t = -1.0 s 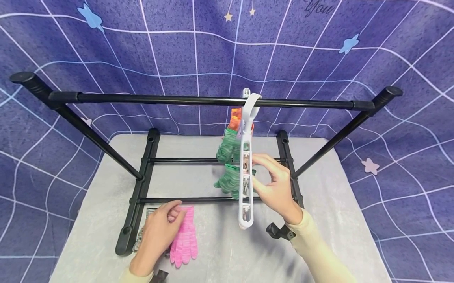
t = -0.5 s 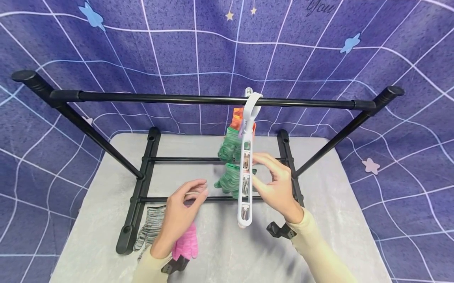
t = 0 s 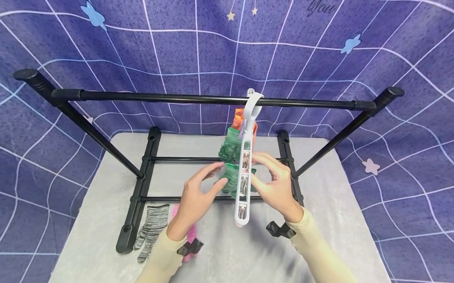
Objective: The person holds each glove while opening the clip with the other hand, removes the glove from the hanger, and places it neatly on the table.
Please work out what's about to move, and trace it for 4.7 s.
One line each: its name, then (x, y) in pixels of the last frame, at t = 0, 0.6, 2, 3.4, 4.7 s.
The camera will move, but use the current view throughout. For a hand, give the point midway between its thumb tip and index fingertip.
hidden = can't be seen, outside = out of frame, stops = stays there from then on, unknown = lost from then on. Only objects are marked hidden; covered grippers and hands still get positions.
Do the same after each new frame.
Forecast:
left hand: (220, 172) (231, 168) stops

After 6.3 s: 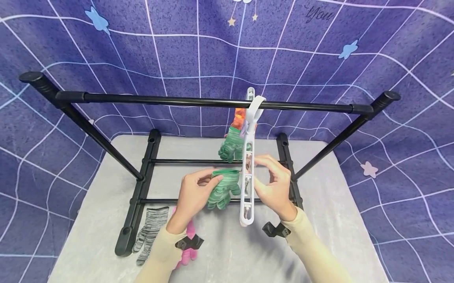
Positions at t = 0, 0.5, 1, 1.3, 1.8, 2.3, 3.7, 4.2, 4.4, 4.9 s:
white clip hanger: (248, 153) (247, 154) (247, 154) (247, 154) (250, 156) (252, 155) (261, 156) stops
green knit glove: (225, 189) (221, 195) (217, 203) (213, 207) (209, 213) (206, 225) (202, 233) stops
left hand: (217, 174) (214, 182) (211, 191) (205, 193) (199, 199) (197, 211) stops
right hand: (244, 166) (243, 167) (243, 167) (243, 167) (245, 165) (251, 144) (238, 134) stops

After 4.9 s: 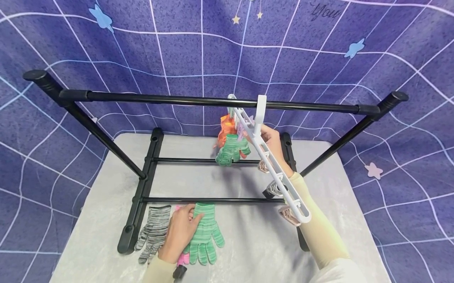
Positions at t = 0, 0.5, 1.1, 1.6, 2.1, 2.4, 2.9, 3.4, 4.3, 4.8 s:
green knit glove: (231, 149) (231, 149) (231, 149) (231, 149) (231, 149) (231, 149) (231, 149) (231, 149) (242, 154) (241, 154)
left hand: (195, 210) (193, 211) (192, 211) (191, 213) (204, 205) (210, 194) (214, 171) (218, 161) (226, 140) (228, 141)

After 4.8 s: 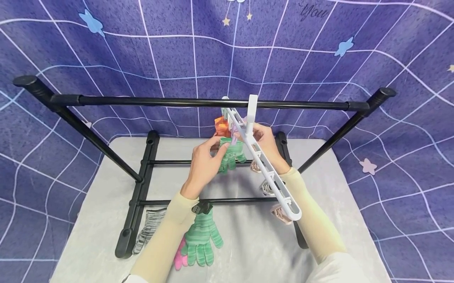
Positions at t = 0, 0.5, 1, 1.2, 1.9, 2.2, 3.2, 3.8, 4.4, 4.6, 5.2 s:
green knit glove: (232, 154) (233, 155) (232, 155) (232, 156) (231, 159) (230, 162) (228, 179) (229, 202) (231, 227) (232, 231) (229, 233)
left hand: (223, 142) (223, 142) (223, 145) (223, 144) (223, 147) (221, 150) (221, 167) (223, 188) (226, 210) (226, 213) (222, 216)

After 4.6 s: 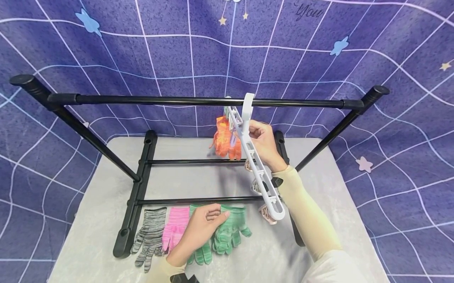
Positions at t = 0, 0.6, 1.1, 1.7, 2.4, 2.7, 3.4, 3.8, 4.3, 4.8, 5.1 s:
left hand: (224, 211) (220, 215) (221, 219) (221, 218) (216, 217) (216, 211) (213, 213) (213, 216) (212, 215) (210, 216) (208, 215)
right hand: (233, 132) (233, 133) (237, 134) (241, 123) (234, 121) (232, 118) stops

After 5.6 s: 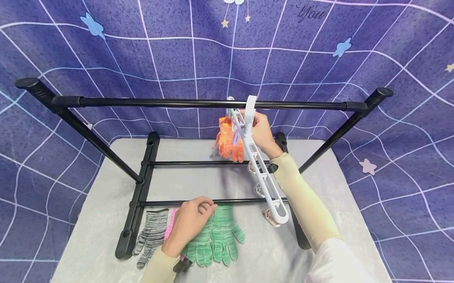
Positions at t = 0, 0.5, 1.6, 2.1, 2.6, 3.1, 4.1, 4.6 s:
orange knit glove: (230, 144) (230, 144) (231, 145) (231, 146) (232, 147) (231, 148) (231, 153) (232, 158)
left hand: (210, 204) (209, 164) (222, 128) (223, 130) (224, 130) (224, 131) (224, 133) (224, 137)

